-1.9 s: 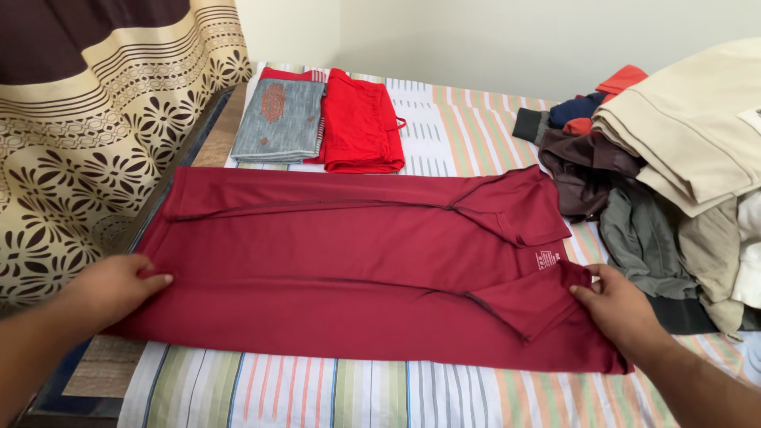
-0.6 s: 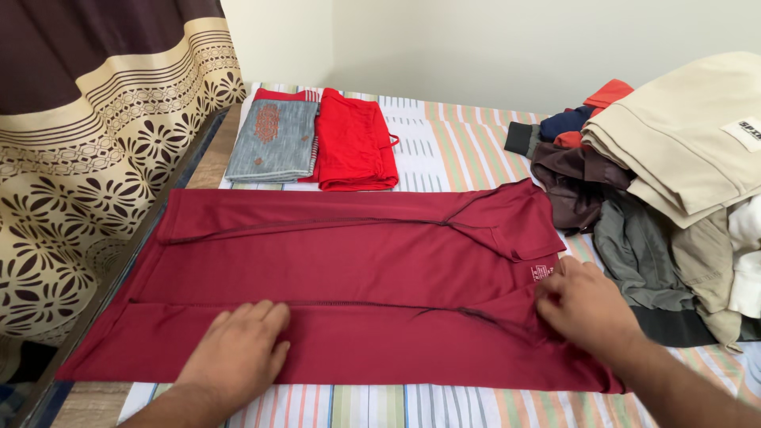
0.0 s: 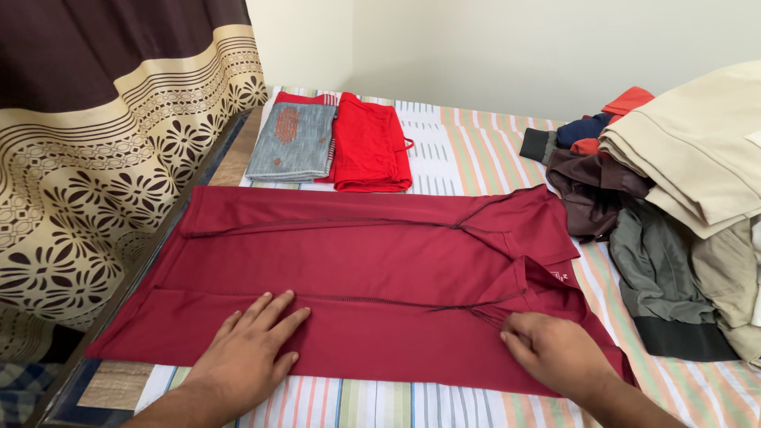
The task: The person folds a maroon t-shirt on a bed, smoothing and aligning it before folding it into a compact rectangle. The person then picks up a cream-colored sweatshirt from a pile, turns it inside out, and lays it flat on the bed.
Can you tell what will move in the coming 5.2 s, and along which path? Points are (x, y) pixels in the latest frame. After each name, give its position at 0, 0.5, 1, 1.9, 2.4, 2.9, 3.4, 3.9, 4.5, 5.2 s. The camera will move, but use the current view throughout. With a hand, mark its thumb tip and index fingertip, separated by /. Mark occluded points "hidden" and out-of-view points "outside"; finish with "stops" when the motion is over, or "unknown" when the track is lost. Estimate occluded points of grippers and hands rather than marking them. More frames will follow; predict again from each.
left hand: (293, 356)/(303, 306) (273, 345)/(267, 291) (276, 345)/(268, 289) (235, 365)/(262, 324) (195, 356)/(215, 333) (190, 343)/(210, 321) (186, 342)/(201, 323) (183, 340)/(199, 325) (180, 354)/(189, 342) (134, 323)/(93, 349)
right hand: (504, 341)/(509, 334) (504, 330)/(511, 284) (507, 339)/(514, 289) (582, 395)/(547, 335) (590, 391)/(570, 358) (594, 366)/(581, 343) (598, 357)/(586, 336) (607, 346)/(596, 333) (605, 357)/(587, 347) (545, 303)/(544, 282)

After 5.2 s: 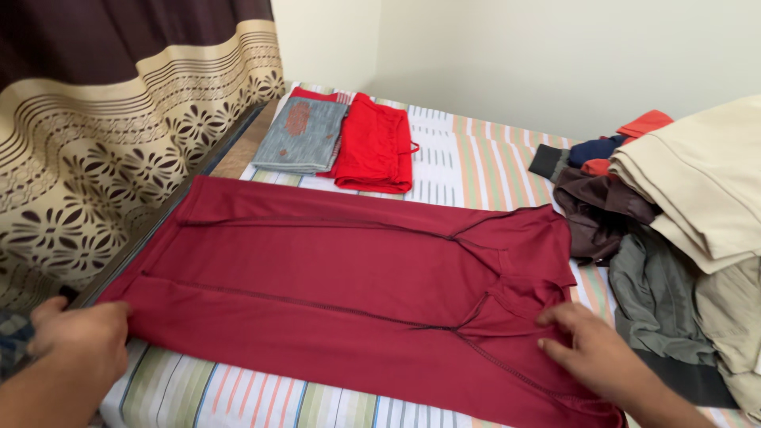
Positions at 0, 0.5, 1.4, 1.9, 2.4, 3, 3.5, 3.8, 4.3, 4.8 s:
maroon t-shirt: (357, 291) (354, 295) (361, 295) (356, 275) (372, 256) (373, 241) (370, 230) (366, 231) (355, 229) (353, 232)
left hand: (103, 293)/(59, 314) (130, 304)/(74, 308) (181, 329)/(185, 295) (155, 347)/(185, 292) (171, 264)/(169, 254) (186, 226)/(194, 224) (227, 179)/(229, 183) (227, 171)/(229, 174) (223, 169)/(228, 170) (215, 170)/(224, 173)
right hand: (537, 342)/(539, 319) (522, 306)/(534, 289) (595, 419)/(582, 399) (573, 327)/(575, 330) (567, 305)/(561, 297) (572, 257)/(569, 263) (583, 249)/(577, 252) (582, 245)/(578, 250) (577, 257)/(578, 254) (573, 229)/(566, 228)

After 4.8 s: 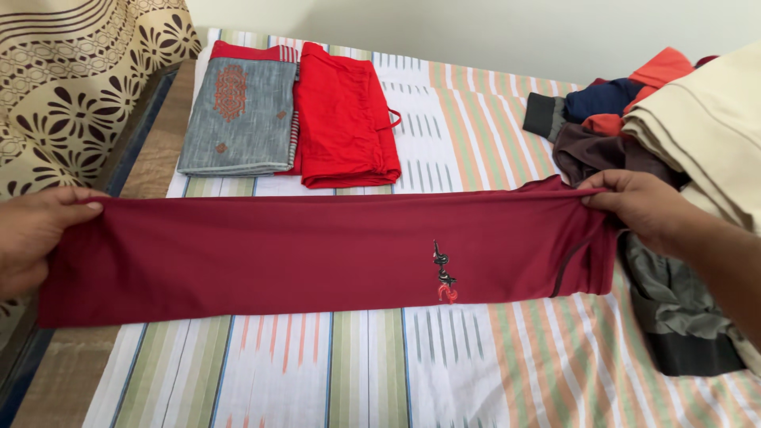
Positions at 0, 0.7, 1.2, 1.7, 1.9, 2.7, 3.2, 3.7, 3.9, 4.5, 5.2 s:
left hand: (115, 195)/(131, 195) (108, 209)/(111, 216) (112, 204)/(124, 202) (113, 200)/(100, 184) (232, 221)/(218, 177) (260, 250)/(250, 203) (128, 244)/(99, 207) (348, 257)/(337, 202) (353, 265)/(340, 214) (221, 253)/(207, 205) (160, 262)/(135, 215)
right hand: (588, 198)/(579, 196) (553, 191)/(556, 194) (548, 197)/(550, 195) (550, 199)/(571, 192) (498, 197)/(523, 163) (429, 244)/(435, 204) (510, 239)/(521, 203) (348, 235)/(355, 188) (371, 248)/(373, 207) (486, 243)/(490, 205) (515, 244)/(522, 207)

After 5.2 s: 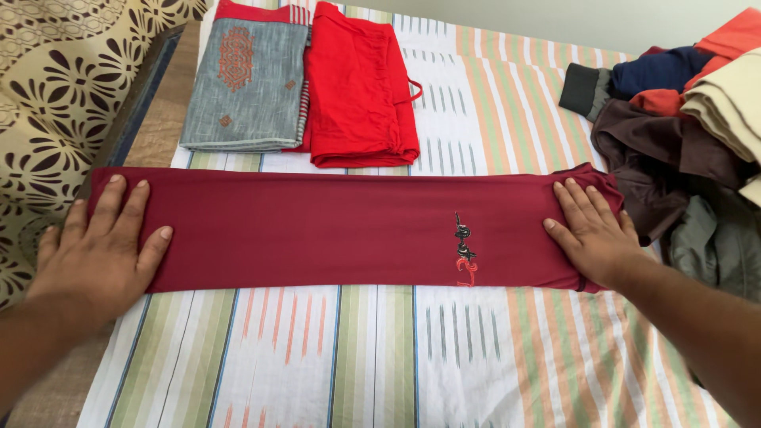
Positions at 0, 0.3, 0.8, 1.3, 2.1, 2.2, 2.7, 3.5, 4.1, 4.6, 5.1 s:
maroon t-shirt: (347, 231) (343, 226) (343, 223) (358, 198) (426, 355) (432, 363) (393, 323) (386, 324) (386, 328) (383, 317) (396, 298)
left hand: (165, 231)/(139, 181) (180, 231)/(153, 171) (158, 288)/(176, 242) (98, 216)/(104, 188) (104, 338)/(162, 313) (135, 327)/(174, 303) (173, 297)/(124, 243) (119, 265)/(103, 245) (326, 352)/(323, 290) (184, 287)/(189, 265) (168, 238)/(188, 215)
right hand: (548, 227)/(558, 185) (549, 229)/(559, 180) (591, 282)/(571, 229) (616, 226)/(619, 214) outside/(737, 291) (734, 291)/(704, 289) (553, 344)/(554, 285) (608, 337)/(633, 291) (477, 342)/(477, 288) (606, 301)/(605, 264) (624, 279)/(632, 228)

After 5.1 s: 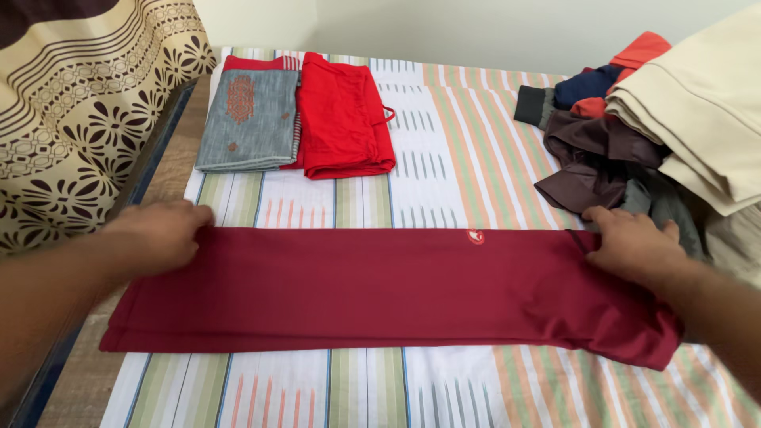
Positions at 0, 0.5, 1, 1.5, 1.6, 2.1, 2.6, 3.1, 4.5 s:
maroon t-shirt: (386, 289) (387, 289) (387, 290) (386, 285) (386, 283) (391, 281) (396, 281) (409, 281) (443, 279)
left hand: (186, 245)/(202, 227) (344, 305)/(344, 251) (227, 286)/(214, 238) (221, 272)/(198, 232) (205, 267)/(161, 218) (192, 286)/(163, 274) (180, 263)/(161, 250) (199, 268)/(179, 190) (324, 308)/(295, 254)
right hand: (584, 256)/(586, 212) (389, 293)/(393, 249) (513, 282)/(521, 239) (518, 278)/(530, 237) (515, 273)/(529, 235) (437, 325)/(434, 272) unknown

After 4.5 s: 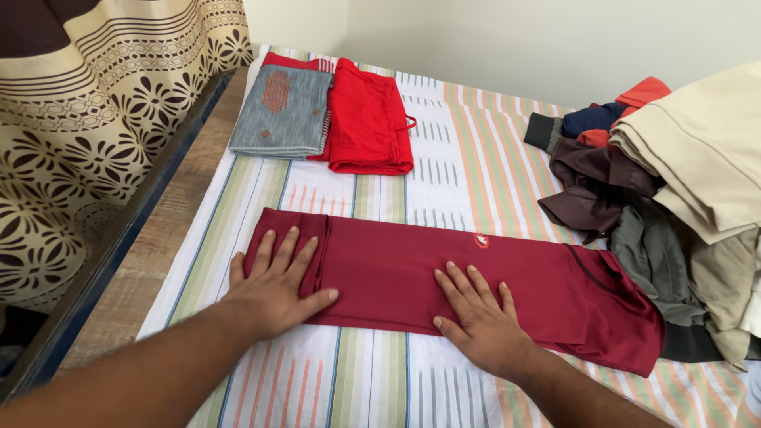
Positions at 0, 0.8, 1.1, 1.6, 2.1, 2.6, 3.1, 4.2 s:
left hand: (332, 295)/(308, 242) (307, 269)/(287, 226) (300, 262)/(282, 221) (299, 267)/(282, 225) (294, 263)/(278, 222) (270, 261)/(240, 240) (269, 262)/(256, 246) (230, 226)/(235, 225)
right hand: (438, 321)/(441, 274) (435, 319)/(436, 271) (437, 322)/(439, 274) (436, 323)/(438, 274) (434, 326)/(436, 276) (437, 323)/(438, 272) (434, 326)/(430, 266) (424, 340)/(421, 271)

